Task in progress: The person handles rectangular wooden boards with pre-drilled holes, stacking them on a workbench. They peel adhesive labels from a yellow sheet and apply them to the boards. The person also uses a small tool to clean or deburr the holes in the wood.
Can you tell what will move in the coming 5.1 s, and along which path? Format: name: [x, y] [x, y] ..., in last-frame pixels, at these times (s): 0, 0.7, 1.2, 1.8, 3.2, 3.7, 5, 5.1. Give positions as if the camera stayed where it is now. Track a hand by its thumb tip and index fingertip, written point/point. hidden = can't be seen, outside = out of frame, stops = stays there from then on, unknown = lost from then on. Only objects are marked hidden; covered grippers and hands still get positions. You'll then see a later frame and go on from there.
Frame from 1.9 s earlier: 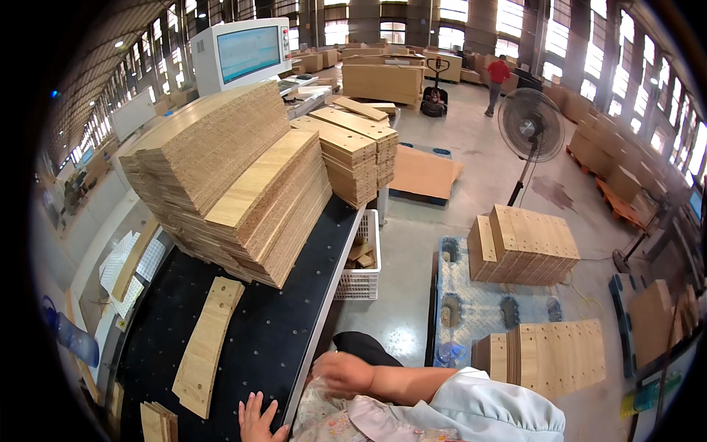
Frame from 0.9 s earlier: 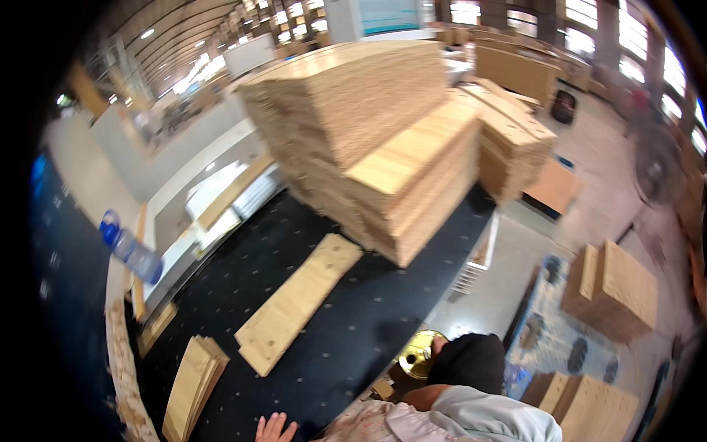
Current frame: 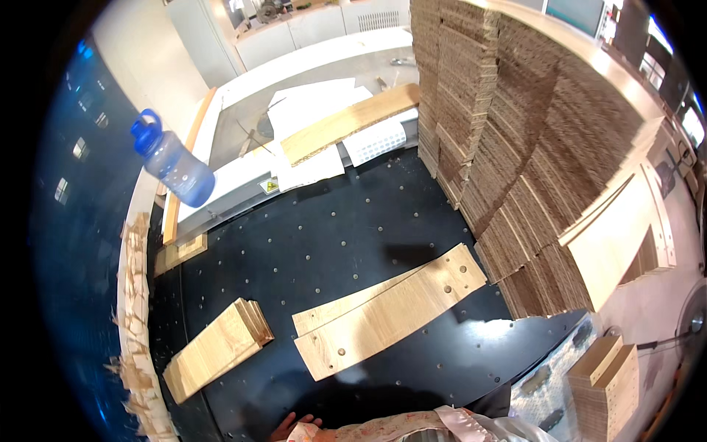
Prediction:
yellow-backed label sheet: [307, 158] [307, 158] [307, 158] [307, 158] [314, 147] [275, 148] [564, 441] outside
left hand: [319, 433]/[329, 418] [341, 434]/[334, 412] [359, 348]/[355, 315] [297, 188]/[286, 184] [296, 170]/[296, 176] [260, 149]/[259, 152] [565, 388]/[563, 386] [564, 394]/[563, 388]
right hand: [437, 393]/[435, 382] [458, 395]/[457, 382] [462, 412]/[459, 404] [462, 378]/[468, 366] [465, 378]/[470, 366] [461, 381]/[465, 369] [551, 416]/[572, 407] [554, 416]/[572, 409]

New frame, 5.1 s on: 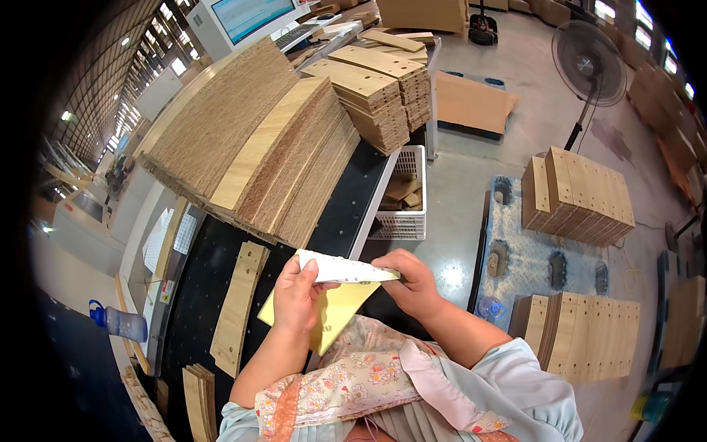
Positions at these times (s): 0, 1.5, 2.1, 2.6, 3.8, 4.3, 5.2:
yellow-backed label sheet: [334, 297] [293, 327] [329, 301] [381, 239] [382, 225] [388, 225] [379, 142]
left hand: [311, 262]/[316, 259] [292, 310]/[288, 305] [318, 269]/[317, 265] [373, 219]/[372, 218] [374, 198]/[373, 202] [384, 199]/[383, 200] [382, 105]/[378, 102]
right hand: [381, 282]/[375, 263] [325, 301]/[317, 292] [340, 270]/[342, 258] [393, 218]/[389, 206] [405, 199]/[406, 193] [402, 202]/[405, 197] [425, 146]/[427, 147]

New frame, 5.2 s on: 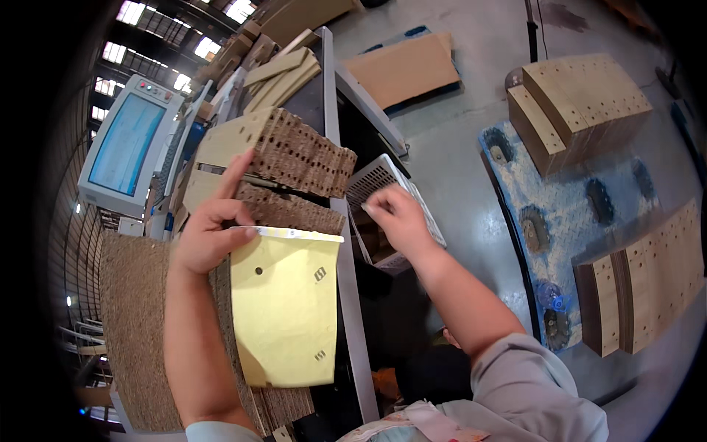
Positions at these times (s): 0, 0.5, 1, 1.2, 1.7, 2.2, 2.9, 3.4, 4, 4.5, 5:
yellow-backed label sheet: [285, 306] [293, 295] [295, 290] [296, 292] [296, 291] [296, 287] [294, 290] [283, 293] [282, 282] [288, 284] [288, 284]
small round sticker: [363, 206] [346, 185] [344, 186] [345, 187] [344, 193] [340, 187] [338, 186] [343, 182] stops
small round sticker: hidden hidden hidden hidden hidden hidden hidden hidden hidden [314, 217] [340, 182]
right hand: [370, 210]/[373, 208] [351, 186]/[354, 184] [347, 188]/[350, 186] [346, 186]/[352, 184] [345, 192]/[355, 193] [342, 184]/[347, 181] [342, 181]/[352, 188] [313, 238]/[313, 223] [307, 236]/[302, 229] [320, 215]/[322, 211] [341, 184]/[342, 182]

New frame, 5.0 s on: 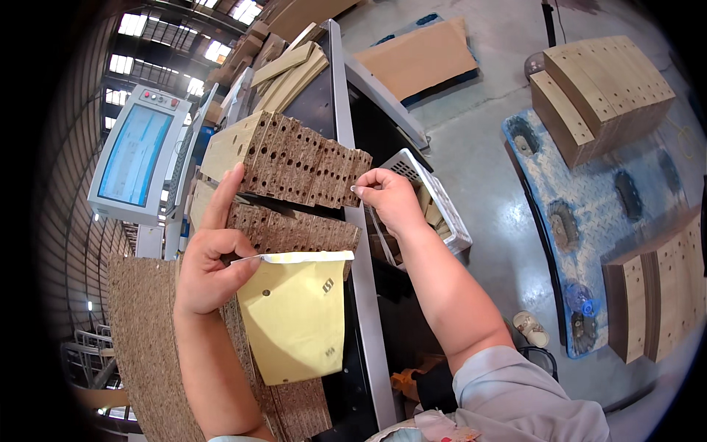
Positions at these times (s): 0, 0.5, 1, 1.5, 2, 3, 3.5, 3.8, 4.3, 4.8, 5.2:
yellow-backed label sheet: [296, 315] [296, 316] [292, 319] [292, 327] [269, 313] [261, 319] [262, 319] [263, 309] [263, 309] [262, 308] [266, 300]
left hand: [255, 266]/[248, 265] [254, 266]/[248, 266] [254, 267]/[248, 269] [257, 265]/[255, 265] [259, 255]/[249, 259] [256, 246]/[250, 252] [260, 245]/[248, 252] [260, 247]/[246, 252] stops
right hand: [356, 190]/[357, 187] [353, 188]/[362, 190] [334, 214]/[342, 217] [283, 260]/[279, 251] [277, 250]/[264, 235] [281, 271]/[261, 238] [281, 273]/[261, 239] [290, 264]/[270, 238] [289, 257]/[265, 232] [278, 251]/[267, 239] [287, 242]/[292, 236]

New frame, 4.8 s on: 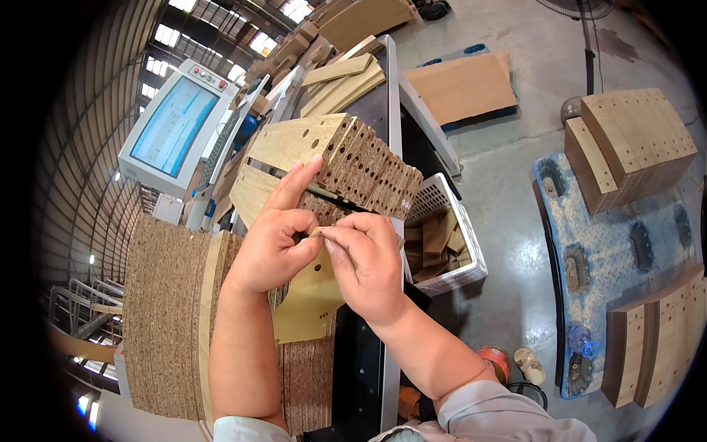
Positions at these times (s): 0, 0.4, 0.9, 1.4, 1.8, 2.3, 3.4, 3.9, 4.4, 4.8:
yellow-backed label sheet: [308, 295] [313, 289] [311, 288] [311, 287] [310, 287] [311, 285] [338, 280] [342, 281] [338, 280] [345, 286]
small round sticker: hidden [339, 234] [331, 233] [341, 235] [343, 253] hidden [398, 202] [399, 200] [398, 199] hidden
small round sticker: hidden hidden hidden hidden [342, 230] [344, 224] [405, 190] [403, 189] [417, 180] [406, 195]
right hand: [335, 245]/[331, 231] [345, 238]/[352, 233] [344, 244]/[339, 231] [352, 244]/[350, 237] [350, 253]/[349, 252] [347, 241]/[353, 231] [398, 204]/[409, 190] [401, 202]/[409, 195] [400, 202]/[422, 186] [402, 205]/[417, 192]

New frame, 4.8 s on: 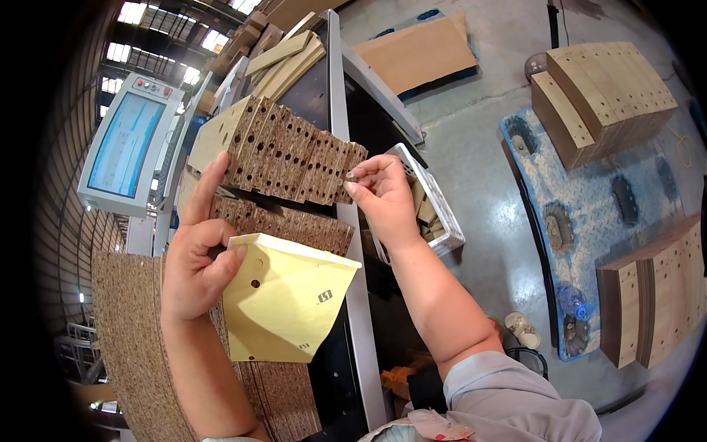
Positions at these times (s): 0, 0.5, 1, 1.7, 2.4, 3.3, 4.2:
yellow-backed label sheet: [286, 296] [277, 288] [284, 294] [279, 288] [289, 298] outside outside
small round sticker: [350, 175] [337, 184] [356, 173] [331, 180] [332, 173] hidden hidden
left hand: [238, 249]/[228, 255] [240, 248]/[230, 256] [239, 247]/[230, 255] [240, 248]/[230, 254] [237, 245]/[228, 254] outside outside
right hand: [348, 186]/[363, 170] [339, 188]/[348, 178] [337, 182]/[361, 173] [336, 184]/[339, 180] [329, 177]/[355, 189] outside outside

